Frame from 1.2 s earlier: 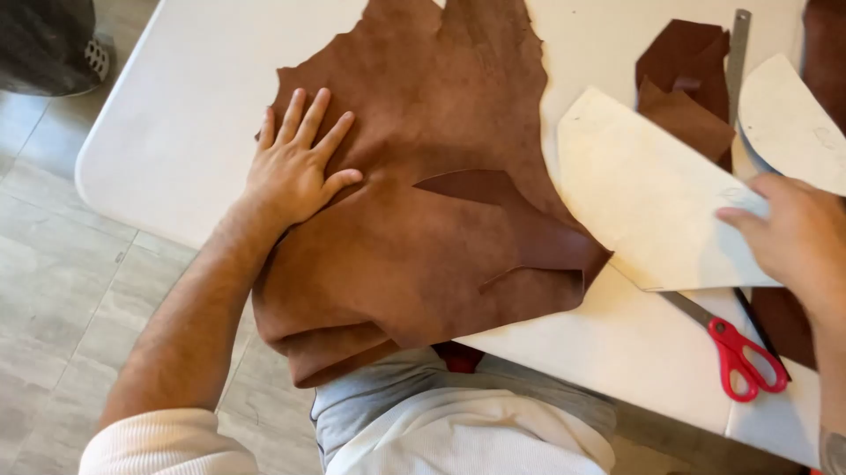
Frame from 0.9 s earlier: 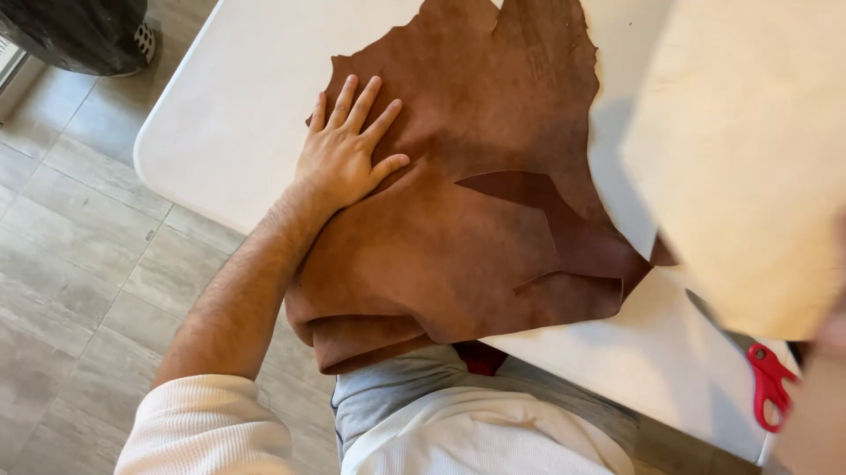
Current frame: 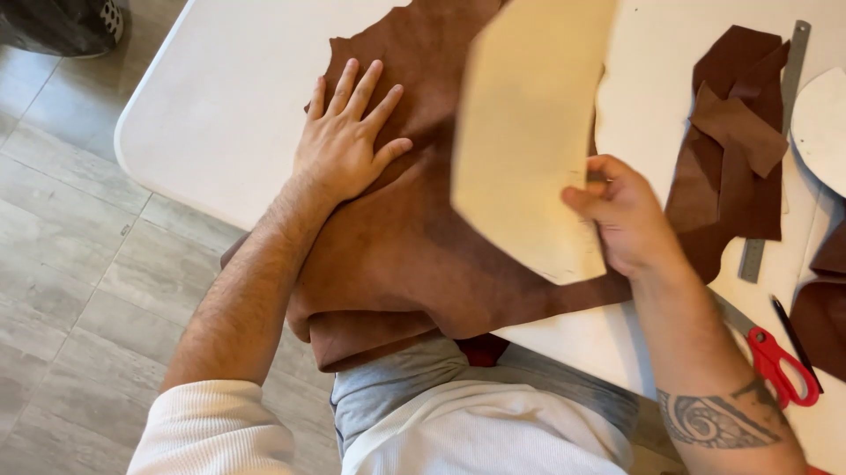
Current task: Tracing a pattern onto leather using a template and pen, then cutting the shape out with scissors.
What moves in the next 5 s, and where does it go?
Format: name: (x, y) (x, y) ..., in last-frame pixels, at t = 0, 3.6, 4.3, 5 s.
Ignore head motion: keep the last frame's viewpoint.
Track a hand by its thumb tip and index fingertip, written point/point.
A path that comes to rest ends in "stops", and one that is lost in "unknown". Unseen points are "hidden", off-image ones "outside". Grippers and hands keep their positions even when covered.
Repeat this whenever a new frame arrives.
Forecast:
cream polygonal pattern template: (531, 132) (566, 76) (535, 134) (535, 134)
large brown leather hide: (416, 198) (438, 73) (414, 103) (414, 103)
black pencil: (796, 343) (796, 343) (796, 343) (785, 312)
left hand: (410, 142)/(397, 86) outside (514, 181)/(523, 115) (471, 239)/(502, 144)
right hand: (569, 198)/(575, 176) (596, 131)/(603, 118) (802, 356)/(811, 345) (790, 309)/(787, 292)

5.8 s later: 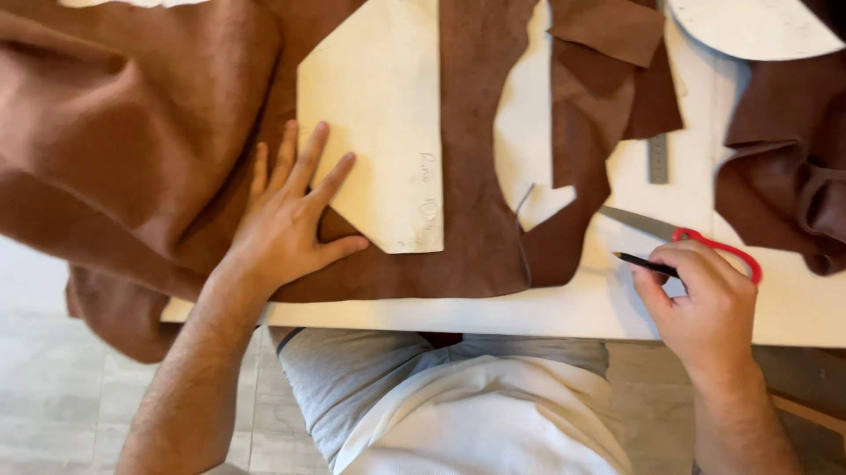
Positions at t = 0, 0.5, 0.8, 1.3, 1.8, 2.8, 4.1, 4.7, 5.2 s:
black pencil: (653, 267) (676, 137) (713, 162) (734, 339) (507, 362) (479, 343) (437, 335) (450, 328) (451, 325)
steel ruler: (658, 152) (658, 152) (677, 88) (772, 165) (466, 211) (447, 168) (440, 160) (441, 154) (443, 150)
left hand: (370, 243)/(355, 155) (407, 269)/(389, 185) (428, 306)/(423, 221) (423, 315)/(423, 230) (370, 117)/(329, 42) (374, 132)/(349, 78) (431, 157)/(439, 117) stops
right hand: (649, 257)/(655, 263) (640, 170)/(676, 144) (673, 183)/(685, 191) (675, 338)/(687, 334) (473, 355)/(474, 365) (445, 341)/(463, 278) (433, 340)/(430, 294) (444, 335)/(443, 293) (441, 324)/(444, 291)

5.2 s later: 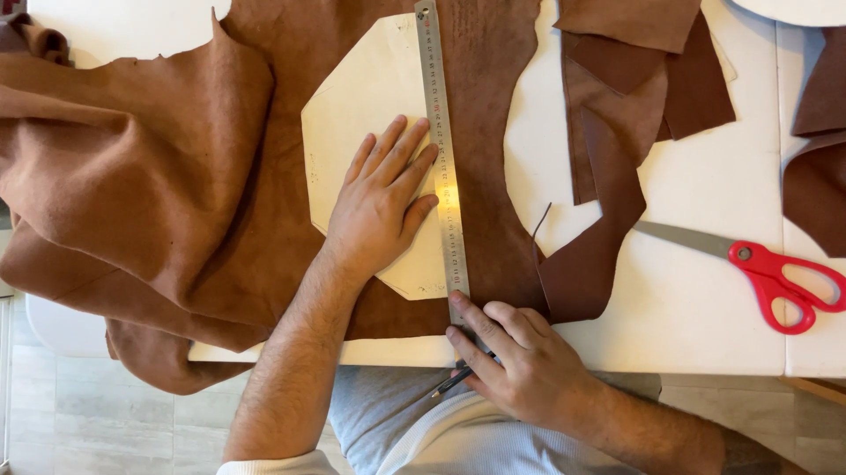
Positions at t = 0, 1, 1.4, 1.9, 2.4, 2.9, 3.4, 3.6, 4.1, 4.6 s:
left hand: (434, 192)/(435, 147) (434, 192)/(433, 150) (450, 208)/(436, 151) (454, 235)/(437, 150) (455, 235)/(438, 150) (457, 243)/(436, 151) stops

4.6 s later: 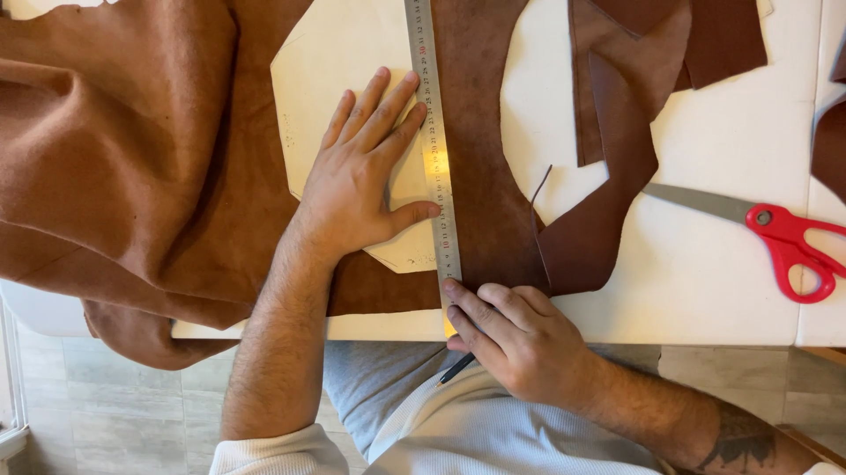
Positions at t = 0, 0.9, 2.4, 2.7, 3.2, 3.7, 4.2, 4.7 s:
black pencil: (459, 367) (458, 367) (532, 191) (505, 217) (496, 228) (492, 234) stops
right hand: (444, 340)/(449, 304) (442, 341)/(449, 307) (508, 210)/(510, 189) (480, 237)/(481, 231) (472, 241)/(481, 243) (468, 249)/(476, 245) (466, 250)/(474, 247) (463, 250)/(469, 246)

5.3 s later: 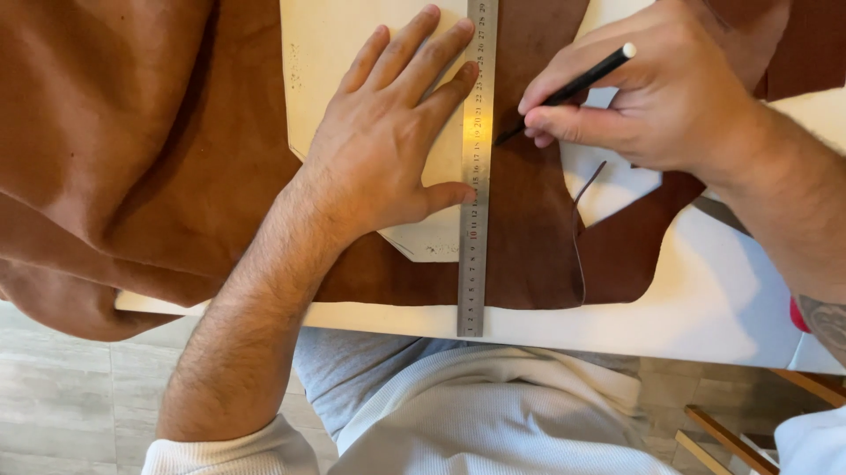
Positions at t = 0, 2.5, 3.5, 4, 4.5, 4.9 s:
black pencil: (564, 95) outside (536, 257) (498, 210) (434, 167) (564, 197)
steel ruler: (478, 121) (478, 121) (478, 121) (485, 107) (510, 66) (630, 138)
left hand: (467, 199)/(470, 69) (466, 187)/(466, 59) (464, 187)/(466, 57) (466, 178)/(465, 62) (430, 157)/(446, 57) (443, 170)/(441, 89)
right hand: (518, 114)/(522, 109) outside (489, 267)/(496, 257) (494, 220)/(495, 227) (452, 167)/(460, 175) (553, 213)/(589, 201)

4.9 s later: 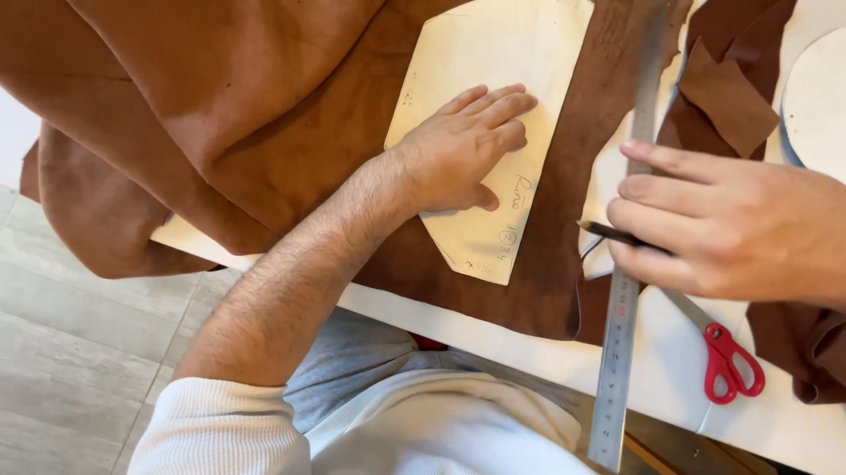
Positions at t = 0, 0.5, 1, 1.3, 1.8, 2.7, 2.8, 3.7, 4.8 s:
black pencil: (624, 237) (649, 346) (604, 352) (584, 337) (584, 313) (588, 315) (586, 314) (593, 318) (586, 316)
steel ruler: (631, 224) (635, 346) (583, 352) (600, 350) (599, 337) (604, 341) (603, 340) (612, 346) (612, 341)
left hand: (487, 208)/(509, 148) (492, 198)/(495, 180) (474, 232)/(469, 223) (485, 239)/(463, 248) (491, 228)/(464, 243) (471, 270)/(465, 250) (471, 268)/(465, 248) (465, 275)/(462, 245) (471, 263)/(460, 247)
right hand: (617, 246)/(638, 245) (649, 380)/(605, 316) (571, 406)/(575, 328) (587, 337)/(553, 323) (580, 316)/(558, 298) (573, 301)/(553, 292) (573, 301)/(553, 294) (600, 309)/(556, 296) (601, 312)/(554, 297)

